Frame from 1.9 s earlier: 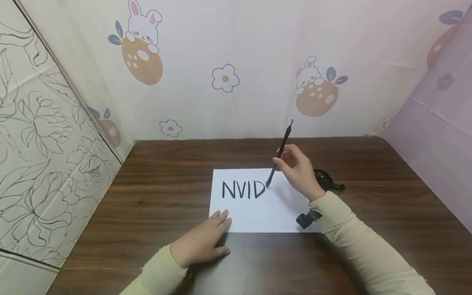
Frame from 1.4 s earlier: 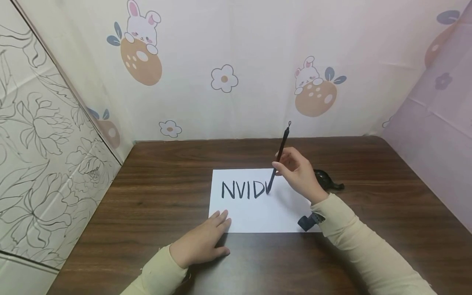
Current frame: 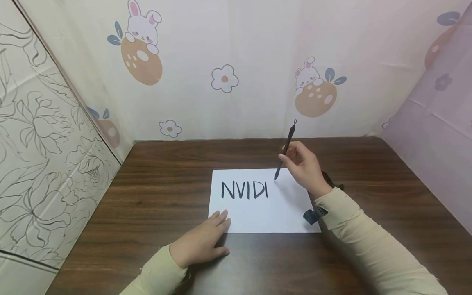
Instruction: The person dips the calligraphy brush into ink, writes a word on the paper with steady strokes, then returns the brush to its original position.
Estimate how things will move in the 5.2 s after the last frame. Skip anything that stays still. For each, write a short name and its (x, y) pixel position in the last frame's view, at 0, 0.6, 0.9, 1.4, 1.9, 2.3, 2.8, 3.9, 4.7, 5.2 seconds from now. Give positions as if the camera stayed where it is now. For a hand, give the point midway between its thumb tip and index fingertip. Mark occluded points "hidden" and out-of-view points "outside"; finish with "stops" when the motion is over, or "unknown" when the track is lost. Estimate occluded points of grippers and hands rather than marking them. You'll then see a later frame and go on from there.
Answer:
black calligraphy brush: (285, 150) (280, 158) (278, 163) (287, 153) (290, 152) (292, 156) (296, 160) (294, 153) (299, 153) (302, 154)
right hand: (289, 154) (284, 163) (282, 169) (290, 158) (294, 156) (295, 160) (298, 165) (299, 154) (303, 156) (306, 156)

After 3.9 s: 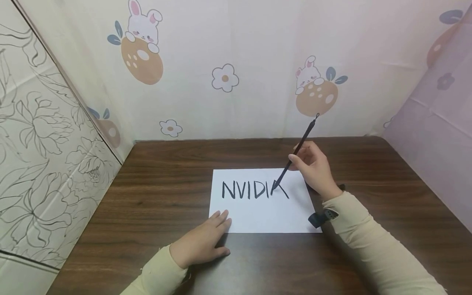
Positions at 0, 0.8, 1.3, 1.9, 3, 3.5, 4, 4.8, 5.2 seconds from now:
black calligraphy brush: (295, 152) (300, 153) (303, 153) (321, 138) (354, 127) (348, 143) (345, 155) (337, 168) (336, 172)
right hand: (300, 154) (304, 156) (307, 156) (323, 142) (363, 121) (358, 132) (355, 146) (348, 160) (346, 163)

